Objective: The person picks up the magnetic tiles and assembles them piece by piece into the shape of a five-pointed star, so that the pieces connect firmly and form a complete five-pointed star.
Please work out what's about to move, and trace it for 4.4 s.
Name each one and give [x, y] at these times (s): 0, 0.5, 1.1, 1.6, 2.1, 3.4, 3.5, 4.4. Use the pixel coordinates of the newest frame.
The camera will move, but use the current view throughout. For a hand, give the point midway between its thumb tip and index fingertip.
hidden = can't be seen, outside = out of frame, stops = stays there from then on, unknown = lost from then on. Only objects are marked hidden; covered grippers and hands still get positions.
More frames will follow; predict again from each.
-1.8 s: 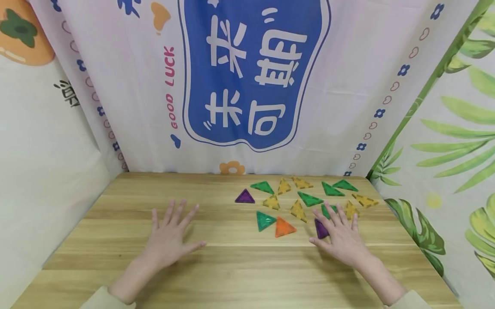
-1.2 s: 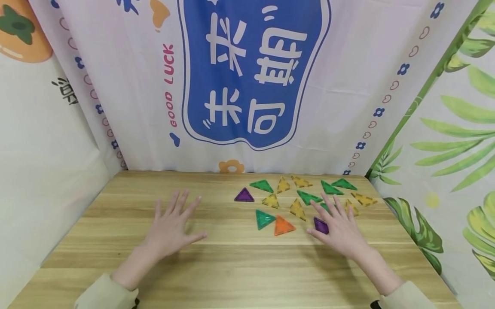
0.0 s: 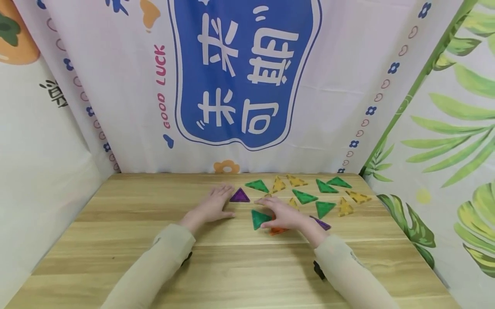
purple triangular magnetic tile: [240, 197] [240, 197] [231, 207] [228, 210] [227, 215] [227, 226] stops
teal triangular magnetic tile: [259, 219] [259, 218] [259, 218] [257, 219] [251, 221] [241, 226] [241, 226] [239, 231]
left hand: [229, 200] [230, 205] [219, 212] [221, 208] [220, 214] [222, 226] stops
right hand: [251, 213] [250, 217] [250, 217] [248, 217] [243, 220] [232, 225] [232, 225] [266, 222]

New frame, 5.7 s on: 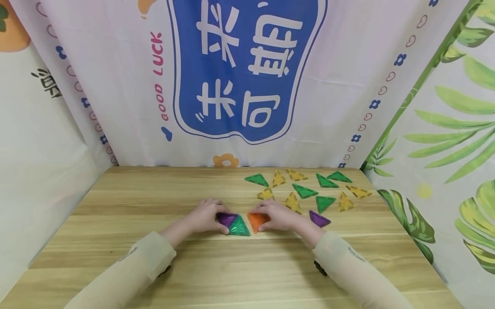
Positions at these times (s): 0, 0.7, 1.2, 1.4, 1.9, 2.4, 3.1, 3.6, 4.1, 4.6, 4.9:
purple triangular magnetic tile: [319, 219] [319, 219] [319, 219] [319, 219] [316, 220] [316, 221] [305, 214] [279, 203] [253, 200] [239, 201] [236, 205]
left hand: [224, 223] [226, 221] [224, 220] [224, 221] [224, 224] [217, 221] stops
right hand: [247, 220] [252, 217] [282, 212] [294, 213] [306, 217] [305, 218] [296, 204] [272, 193] [247, 191] [234, 193] [229, 199]

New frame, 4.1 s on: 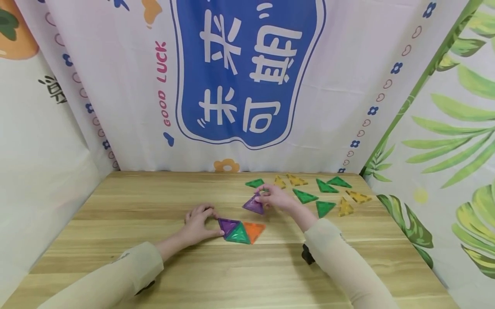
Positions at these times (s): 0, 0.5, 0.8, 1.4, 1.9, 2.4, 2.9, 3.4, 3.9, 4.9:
purple triangular magnetic tile: [254, 204] [240, 205] [237, 209] [231, 215] [232, 215] [231, 214] [229, 217] [227, 219] stops
right hand: [248, 195] [235, 197] [230, 203] [227, 205] [248, 195] [283, 192] [313, 202] [314, 206] stops

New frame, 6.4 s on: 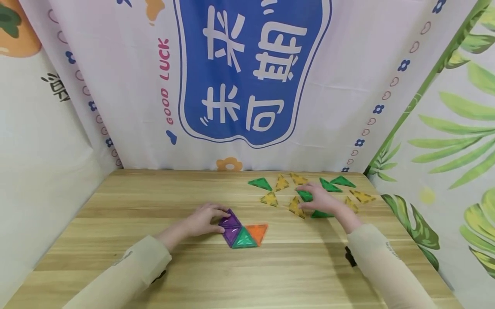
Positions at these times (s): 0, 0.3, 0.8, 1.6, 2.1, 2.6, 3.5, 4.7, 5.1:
purple triangular magnetic tile: [231, 235] [231, 235] [231, 235] [231, 236] [231, 236] [231, 235] [219, 236] [190, 234] [190, 236]
teal triangular magnetic tile: [244, 239] [244, 239] [244, 239] [244, 239] [244, 239] [244, 239] [233, 241] [203, 238] [205, 239]
orange triangular magnetic tile: [258, 233] [258, 233] [258, 233] [258, 233] [258, 233] [258, 233] [247, 234] [218, 232] [218, 236]
purple triangular magnetic tile: [230, 221] [230, 221] [230, 221] [231, 221] [231, 221] [231, 221] [221, 222] [194, 218] [193, 216]
yellow triangular magnetic tile: [269, 199] [269, 199] [270, 200] [269, 204] [256, 208] [253, 216] [245, 219] [219, 218] [220, 212]
yellow triangular magnetic tile: [295, 207] [295, 207] [295, 207] [295, 207] [295, 207] [295, 207] [297, 207] [279, 217] [265, 220]
right hand: [290, 197] [272, 197] [263, 200] [262, 201] [249, 206] [247, 213] [283, 198] [272, 213] [261, 216]

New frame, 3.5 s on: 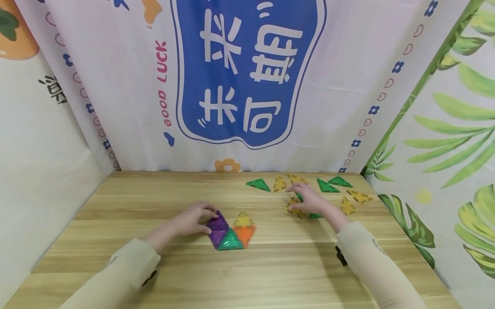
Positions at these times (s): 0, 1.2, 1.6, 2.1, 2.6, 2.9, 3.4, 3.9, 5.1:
purple triangular magnetic tile: [217, 237] [188, 235] stops
teal triangular magnetic tile: [230, 241] [200, 239] stops
orange triangular magnetic tile: [244, 234] [216, 232] stops
purple triangular magnetic tile: [219, 222] [192, 219] stops
yellow triangular magnetic tile: [243, 220] [217, 219] [218, 212] stops
yellow triangular magnetic tile: [294, 207] [276, 217] [263, 220] [263, 219] [261, 219] [255, 219] [250, 217] hidden [250, 217]
green triangular magnetic tile: [300, 197] [300, 197] [300, 197] [300, 197] [302, 197] [298, 201] [286, 210] [280, 214] [260, 217]
left hand: [208, 224] [196, 216] [220, 215] [243, 227] [244, 233] [238, 231] [232, 230] unknown
right hand: [280, 198] [270, 214] [259, 216] [286, 197] [295, 198] [290, 202] [282, 211] [277, 212] [255, 213]

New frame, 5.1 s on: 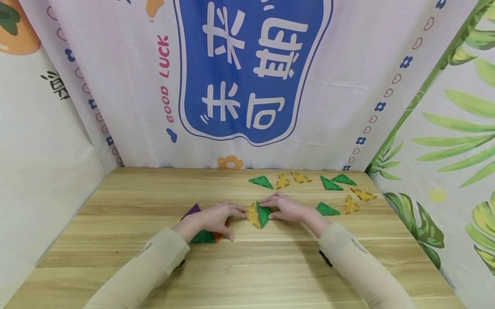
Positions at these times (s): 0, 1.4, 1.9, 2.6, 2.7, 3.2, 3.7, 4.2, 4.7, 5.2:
green triangular magnetic tile: [326, 209] [322, 210] [304, 217] [274, 223] [269, 223] [269, 224] [266, 223] [254, 215] [251, 214] hidden
yellow triangular magnetic tile: [253, 215] [242, 202] [238, 196] [237, 193] stops
green triangular magnetic tile: [263, 215] [251, 203] [248, 198] stops
yellow triangular magnetic tile: [282, 180] [282, 180] [282, 180] [282, 180] [282, 180] [282, 180] [285, 184] [287, 196] [276, 211] [263, 218]
left hand: [235, 227] [229, 211] [227, 205] [227, 203] [228, 206] [247, 225] [249, 230] [238, 225] [234, 225] unknown
right hand: [257, 210] [316, 208] [298, 215] [266, 220] [263, 219] [273, 191] [278, 193] [281, 206] [272, 223] [260, 230]

